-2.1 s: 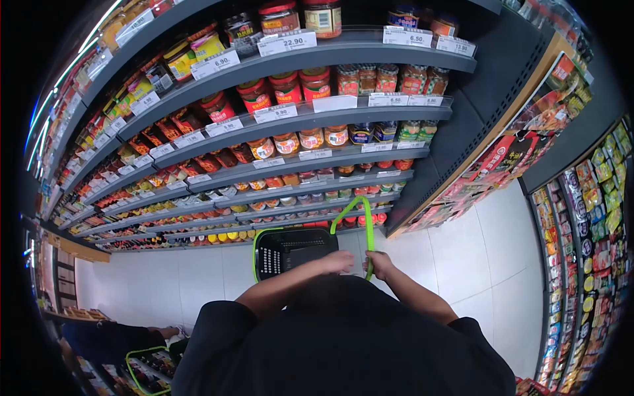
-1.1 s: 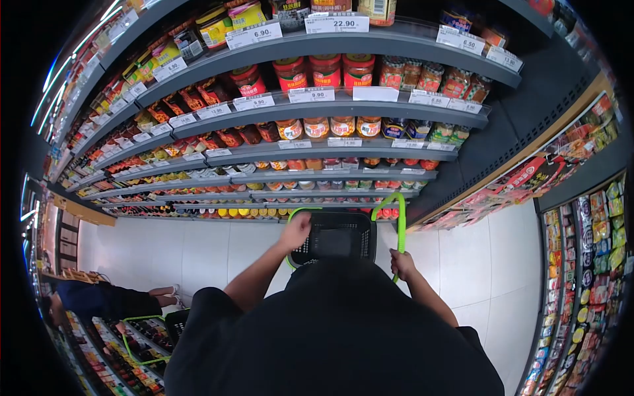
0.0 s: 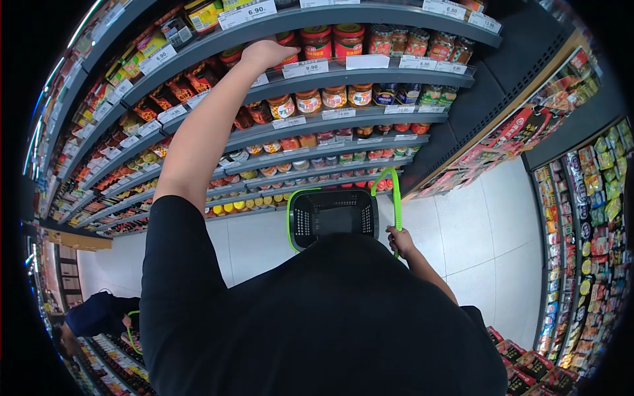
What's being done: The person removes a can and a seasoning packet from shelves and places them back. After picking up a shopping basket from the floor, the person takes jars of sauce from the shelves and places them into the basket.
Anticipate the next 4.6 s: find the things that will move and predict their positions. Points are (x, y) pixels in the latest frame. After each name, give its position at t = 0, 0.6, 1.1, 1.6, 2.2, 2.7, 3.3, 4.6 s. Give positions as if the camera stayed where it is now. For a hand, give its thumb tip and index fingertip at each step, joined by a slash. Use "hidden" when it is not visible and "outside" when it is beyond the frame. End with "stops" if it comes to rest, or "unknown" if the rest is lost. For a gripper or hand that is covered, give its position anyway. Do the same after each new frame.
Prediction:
black shopping basket with green handle: (334, 218) (335, 217) (334, 215) (333, 213) (367, 212) (362, 208) (307, 197) (307, 197)
chili sauce jar with red label and red lid: (287, 49) (278, 54) (273, 63) (294, 104) (334, 183) (325, 193) (339, 196) (330, 204)
left hand: (299, 52)/(274, 45) (285, 66)/(263, 48) (280, 74)/(265, 47) (287, 111)/(267, 67) (297, 148)/(343, 157) (299, 160)/(334, 168) (322, 165)/(347, 169) (312, 176)/(340, 180)
right hand: (389, 228)/(388, 233) (391, 230)/(390, 234) (390, 227)/(389, 232) (388, 229)/(387, 234) (385, 227)/(388, 230) (374, 223)/(387, 212) (351, 185)/(341, 176) (345, 200)/(346, 156)

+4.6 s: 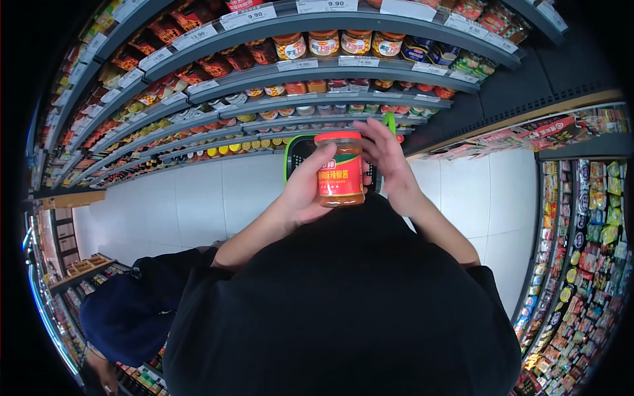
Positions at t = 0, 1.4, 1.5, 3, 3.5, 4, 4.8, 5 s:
black shopping basket with green handle: (305, 158) (305, 158) (305, 158) (337, 164) (346, 161) (377, 172) (382, 157) (382, 157)
chili sauce jar with red label and red lid: (340, 169) (360, 180) (362, 182) (292, 171) (316, 155) (363, 179) (338, 168) (342, 169)
left hand: (324, 141)/(359, 148) (348, 144)/(368, 146) (354, 152)/(369, 148) (268, 136)/(317, 146) (305, 124)/(342, 148) (351, 154)/(364, 171) (342, 173)/(332, 164) (343, 174)/(335, 165)
right hand: (367, 183)/(372, 121) (355, 211)/(378, 135) (358, 213)/(378, 137) (376, 166)/(379, 173) (378, 182)/(381, 186) (392, 190)/(393, 192) (431, 201)/(435, 205) (425, 202)/(428, 202)

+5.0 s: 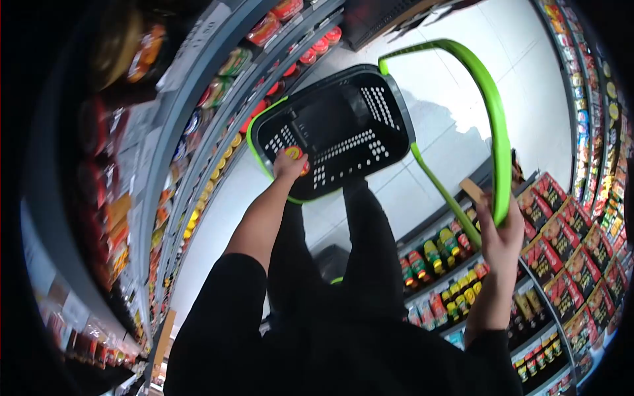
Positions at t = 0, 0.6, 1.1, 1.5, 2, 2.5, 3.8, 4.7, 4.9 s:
black shopping basket with green handle: (331, 131) (326, 120) (335, 118) (338, 117) (387, 174) (389, 207) (287, 300) (250, 318) (248, 317)
chili sauce jar with red label and red lid: (296, 159) (302, 127) (321, 126) (260, 171) stops
left hand: (305, 157)/(285, 154) (310, 126)/(292, 123) (323, 127)/(312, 122) (323, 160)/(322, 152) (263, 258)/(262, 242) (283, 292)/(276, 272) (270, 315)/(262, 303) (247, 327)/(240, 316) (250, 339)/(241, 328)
right hand: (482, 205)/(486, 195) (481, 224)/(488, 208) (473, 234)/(488, 218) (442, 218)/(451, 207) (420, 221)/(426, 221) (434, 221)/(441, 216) (360, 297)/(372, 300) (317, 321)/(329, 327) (306, 321)/(319, 326)

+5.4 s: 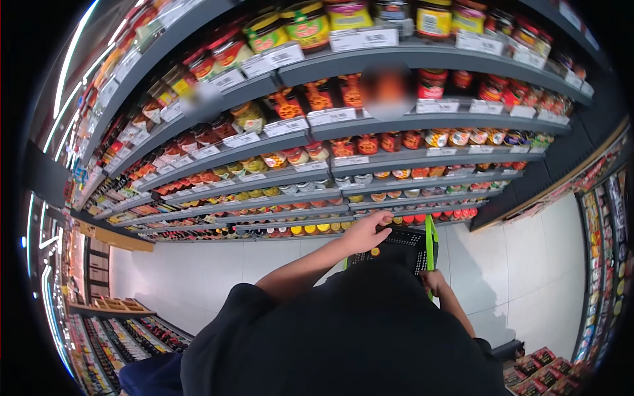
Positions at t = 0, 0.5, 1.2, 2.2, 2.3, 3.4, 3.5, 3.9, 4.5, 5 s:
black shopping basket with green handle: (393, 248) (375, 247) (373, 258) (347, 251) (347, 251) (372, 254) (372, 255) (368, 254) (361, 250) (329, 237)
beef sauce jar with orange label and checkered lid: (285, 104) (285, 104) (285, 104) (293, 98) (293, 97) (283, 231) (287, 238) (310, 242) (302, 239) (312, 245)
left hand: (389, 232)/(391, 216) (283, 164)/(278, 150) (296, 218)/(290, 201) (294, 115)/(275, 89) (296, 113)/(275, 84) (259, 215)/(292, 218) (261, 219)/(293, 224) (290, 221)/(317, 229) (285, 221)/(308, 225) (295, 217)/(322, 230)
right hand: (420, 273)/(424, 279) (401, 273)/(403, 279) (399, 281)/(400, 290) (384, 271)/(389, 277) (383, 269)/(387, 275) (400, 270)/(404, 271) (400, 268)/(406, 266) (397, 278)/(402, 252) (372, 278)/(376, 260) (299, 271)/(324, 216)

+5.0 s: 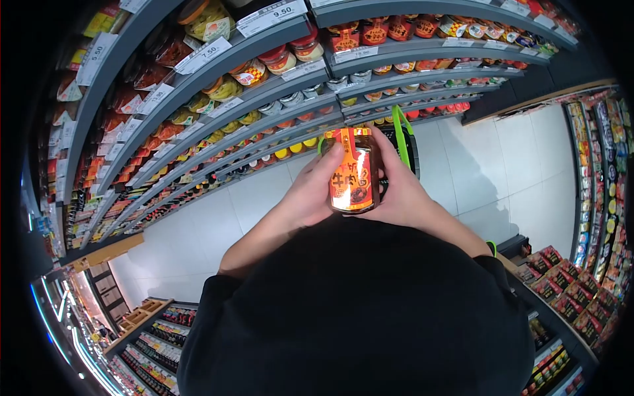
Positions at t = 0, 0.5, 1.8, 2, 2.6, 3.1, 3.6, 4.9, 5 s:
beef sauce jar with orange label and checkered lid: (353, 170) (373, 180) (360, 177) (359, 178) (363, 187) (362, 170) (363, 174) (361, 160) (359, 161)
left hand: (327, 136)/(368, 146) (345, 150)/(376, 154) (328, 145)/(373, 148) (344, 167)/(369, 149) (366, 222)/(368, 157) (367, 175)/(359, 137) (348, 152)/(364, 139) (338, 131)/(362, 131) (336, 132)/(358, 132)
right hand: (351, 213)/(371, 125) (363, 217)/(394, 135) (356, 219)/(390, 124) (353, 215)/(389, 126) (351, 223)/(382, 151) (357, 202)/(384, 131) (363, 227)/(376, 131) (354, 209)/(381, 121) (353, 210)/(375, 125)

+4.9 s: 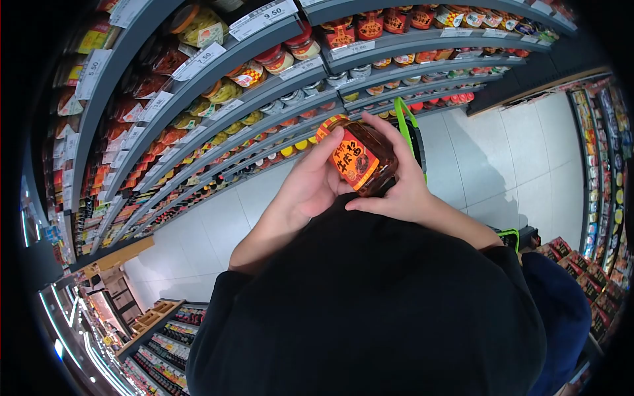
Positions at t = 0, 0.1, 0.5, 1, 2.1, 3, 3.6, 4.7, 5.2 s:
black shopping basket with green handle: (407, 142) (407, 142) (407, 142) (407, 142) (378, 150) (408, 122) (385, 149) (403, 123) (374, 156)
beef sauce jar with orange label and checkered lid: (359, 156) (356, 157) (356, 158) (354, 159) (327, 142) (355, 155) (357, 162) (356, 168) (356, 168)
left hand: (334, 129)/(359, 127) (331, 129)/(355, 128) (332, 132)/(354, 131) (331, 134)/(350, 131) (313, 130)/(323, 124) (363, 159)/(354, 147) (363, 164)/(353, 158) (338, 186)/(336, 184) (333, 193)/(328, 187)
right hand: (353, 206)/(376, 116) (352, 206)/(370, 120) (354, 201)/(366, 128) (354, 207)/(367, 131) (397, 165)/(417, 142) (462, 153)/(461, 158) (485, 168)/(480, 158) (434, 155)/(436, 154) (424, 174)/(422, 171)

